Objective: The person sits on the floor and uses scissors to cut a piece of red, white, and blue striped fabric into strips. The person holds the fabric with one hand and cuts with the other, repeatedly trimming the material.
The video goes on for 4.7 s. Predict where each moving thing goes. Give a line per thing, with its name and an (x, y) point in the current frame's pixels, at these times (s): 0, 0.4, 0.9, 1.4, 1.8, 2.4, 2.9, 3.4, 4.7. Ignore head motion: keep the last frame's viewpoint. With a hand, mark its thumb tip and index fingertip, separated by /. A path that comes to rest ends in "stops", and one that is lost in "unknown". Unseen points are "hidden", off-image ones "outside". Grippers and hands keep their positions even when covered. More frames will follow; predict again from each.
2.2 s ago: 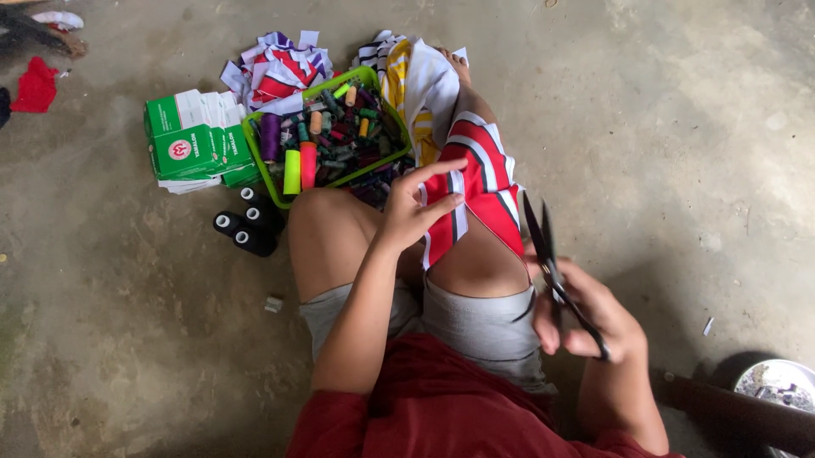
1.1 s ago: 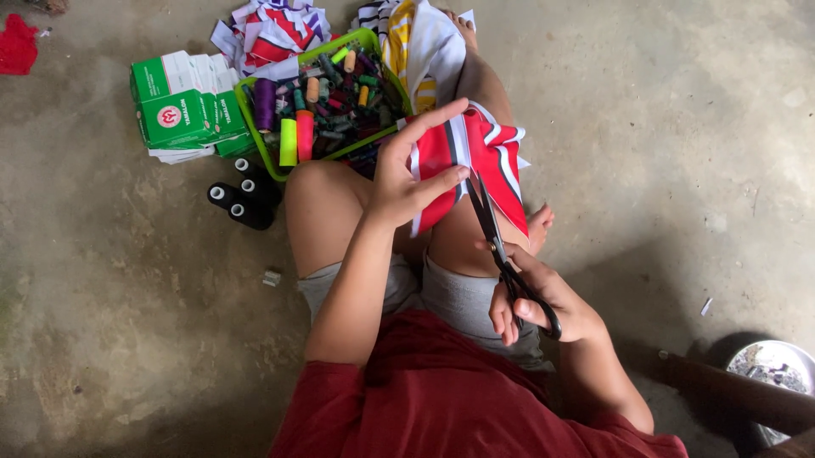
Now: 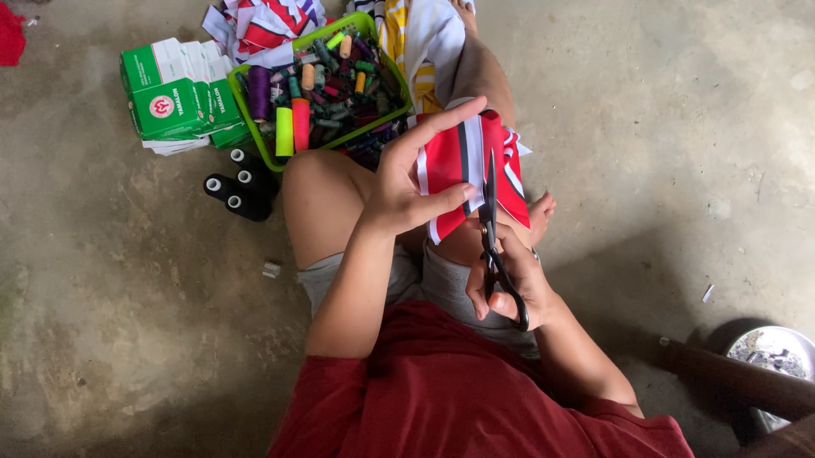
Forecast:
black scissors: (490, 244) (490, 243) (490, 241) (487, 241) (488, 240) (489, 239) (546, 208) (704, 36) (526, 156)
red, white and blue striped fabric: (471, 168) (470, 166) (468, 168) (468, 169) (470, 168) (477, 170) (478, 180) (485, 37) (488, 126)
left hand: (476, 190)/(481, 103) (475, 197)/(487, 110) (479, 203)/(489, 113) (479, 204)/(488, 108) (482, 201)/(492, 107) (481, 200)/(488, 99) (479, 222)/(487, 130) (456, 16)/outside (481, 146)/(478, 107)
right hand: (493, 308)/(466, 224) (486, 310)/(466, 227) (482, 304)/(470, 227) (474, 299)/(469, 224) (475, 297)/(471, 223) (473, 300)/(472, 227) (495, 207)/(569, 174) (647, 54)/outside (496, 192)/(507, 143)

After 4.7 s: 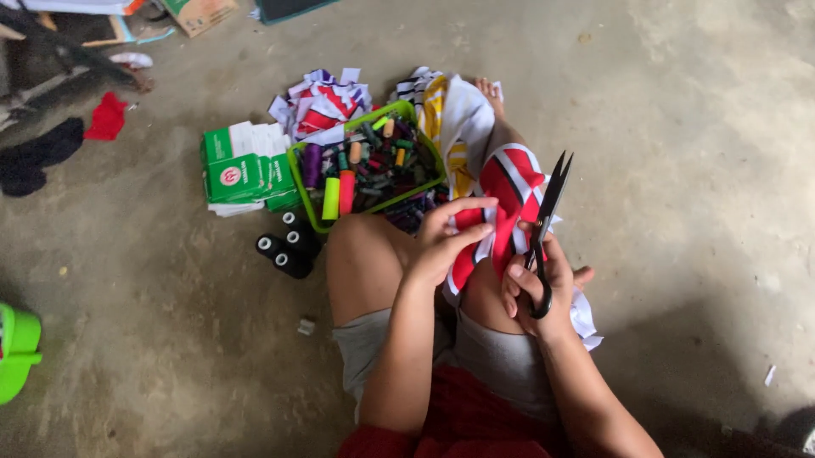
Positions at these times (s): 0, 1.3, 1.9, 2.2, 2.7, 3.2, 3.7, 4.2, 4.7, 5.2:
black scissors: (539, 237) (547, 276) (522, 297) (521, 309) (511, 311) (507, 306) (506, 306) (506, 306) (506, 305) (543, 313)
red, white and blue striped fabric: (503, 210) (501, 218) (496, 217) (497, 217) (491, 227) (487, 241) (487, 241) (487, 241) (488, 240) (496, 223)
left hand: (497, 227)/(493, 193) (479, 243)/(488, 202) (490, 222)/(489, 161) (493, 218)/(497, 155) (498, 245)/(496, 174) (500, 266)/(494, 192) (502, 269)/(495, 194) (501, 269)/(487, 183) (502, 270)/(489, 184) (485, 237)/(481, 182)
right hand: (511, 268)/(521, 224) (531, 325)/(529, 245) (520, 350)/(502, 282) (524, 363)/(499, 293) (508, 365)/(489, 292) (498, 365)/(491, 289) (494, 361)/(489, 285) (495, 361)/(494, 285) (490, 357)/(492, 283) (515, 366)/(522, 282)

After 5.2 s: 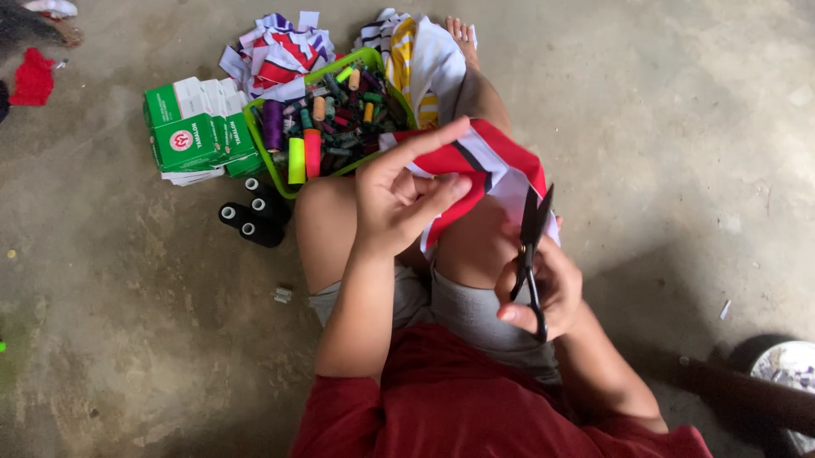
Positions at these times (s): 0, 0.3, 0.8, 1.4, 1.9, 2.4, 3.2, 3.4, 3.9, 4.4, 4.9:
black scissors: (527, 261) (514, 265) (591, 204) (632, 69) (571, 215) (567, 213) (511, 203) (516, 195) (613, 109) (535, 173) (528, 183)
red, white and blue striped fabric: (478, 165) (465, 163) (444, 184) (468, 66) (484, 184) (487, 204) (474, 199) (479, 197) (490, 209) (486, 209) (482, 213)
left hand: (466, 181)/(460, 119) (474, 171)/(458, 104) (440, 168)/(450, 148) (422, 36)/outside (440, 186)/(454, 168) (453, 211)/(455, 176) (451, 211)/(452, 183) (455, 212)/(455, 186) (455, 235)/(458, 190) (452, 228)/(456, 193) (453, 227)/(446, 199)
right hand: (500, 316)/(506, 230) (509, 332)/(490, 245) (524, 241)/(565, 188) (580, 81)/(650, 37) (552, 256)/(566, 202) (530, 255)/(551, 200) (491, 244)/(507, 188) (495, 238)/(515, 185) (579, 159)/(612, 94) (508, 218)/(544, 169) (506, 224)/(530, 177)

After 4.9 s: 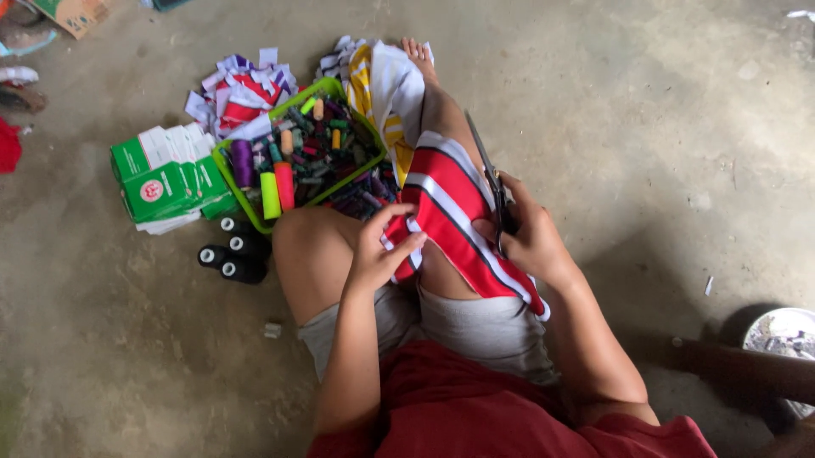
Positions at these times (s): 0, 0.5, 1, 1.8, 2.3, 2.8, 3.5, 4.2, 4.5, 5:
black scissors: (493, 182) (609, 83) (538, 200) (490, 246) (486, 269) (481, 271) (464, 271) stops
red, white and blue striped fabric: (453, 216) (454, 142) (457, 211) (442, 206) (437, 195) (437, 193) (430, 209) (427, 212) stops
left hand: (426, 235)/(416, 208) (452, 156)/(459, 136) (448, 225)/(462, 202) (427, 222)/(445, 210) (430, 164)/(431, 135) (446, 194)/(435, 140) (449, 242)/(432, 161) (440, 248)/(428, 161) stops
right hand: (477, 224)/(495, 176) (553, 128)/(597, 52) (510, 251)/(528, 191) (485, 298)/(479, 224) (493, 334)/(465, 250) (502, 327)/(458, 254) (468, 338)/(442, 252) (469, 346)/(431, 256) (477, 347)/(433, 265) (462, 343)/(433, 266)

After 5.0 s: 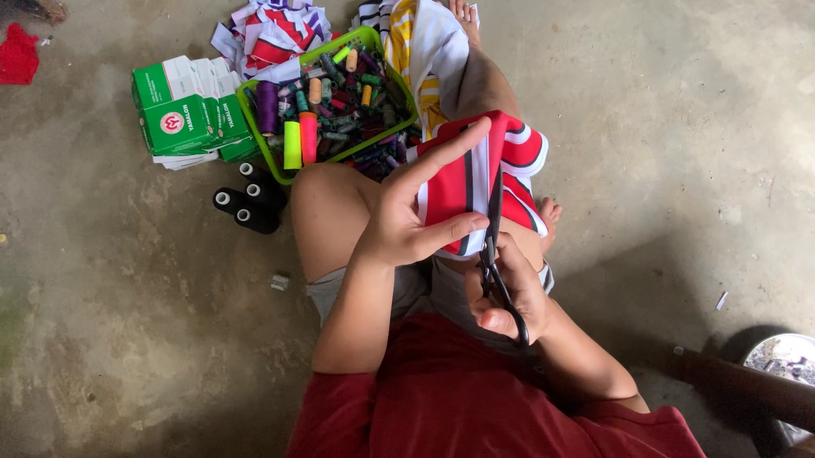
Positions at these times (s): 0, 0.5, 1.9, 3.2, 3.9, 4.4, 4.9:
black scissors: (490, 254) (489, 251) (667, 56) (578, 165) (695, 80) (590, 161) (559, 68)
red, white and blue striped fabric: (474, 179) (477, 177) (480, 107) (493, 201) (516, 132) (498, 155) (499, 159)
left hand: (489, 221)/(485, 127) (492, 213)/(484, 122) (452, 77)/(456, 33) (440, 223)/(450, 196) (466, 146)/(470, 87) (468, 179)/(468, 134) (482, 183)/(489, 125)
right hand: (485, 325)/(464, 242) (478, 311)/(470, 224) (625, 96)/(668, 43) (530, 191)/(578, 145) (623, 112)/(679, 65) (561, 207)/(578, 155) (521, 108)/(552, 74)

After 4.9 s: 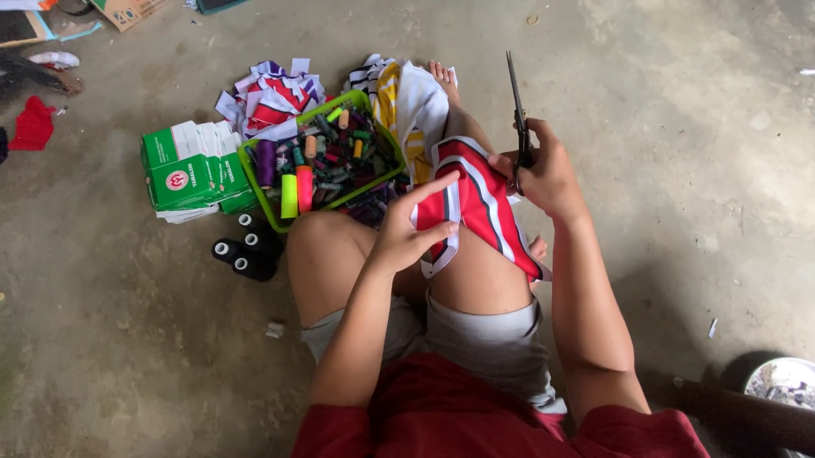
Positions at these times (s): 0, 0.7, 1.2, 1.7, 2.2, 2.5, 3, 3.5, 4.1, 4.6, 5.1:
black scissors: (521, 123) (555, 127) (534, 200) (547, 236) (476, 270) (480, 275) (471, 270) (471, 265) (474, 275) stops
red, white and blue striped fabric: (474, 204) (470, 191) (468, 189) (466, 193) (470, 187) (461, 192) (459, 201) (458, 209) (454, 214) stops
left hand: (459, 226)/(460, 175) (452, 206)/(450, 169) (450, 213)/(443, 170) (453, 213)/(442, 164) (455, 199)/(446, 145) (453, 202)/(447, 143) (457, 214)/(445, 155) (463, 236)/(449, 161) (461, 247)/(449, 167) (462, 248)/(453, 168) (460, 255)/(454, 172)
right hand: (491, 158)/(516, 128) (519, 161)/(547, 121) (519, 241)/(538, 196) (522, 283)/(542, 218) (483, 327)/(457, 264) (487, 326)/(462, 268) (477, 321)/(453, 264) (477, 321)/(453, 255) (478, 333)/(456, 261) (478, 330)/(461, 261) (475, 331)/(463, 265)

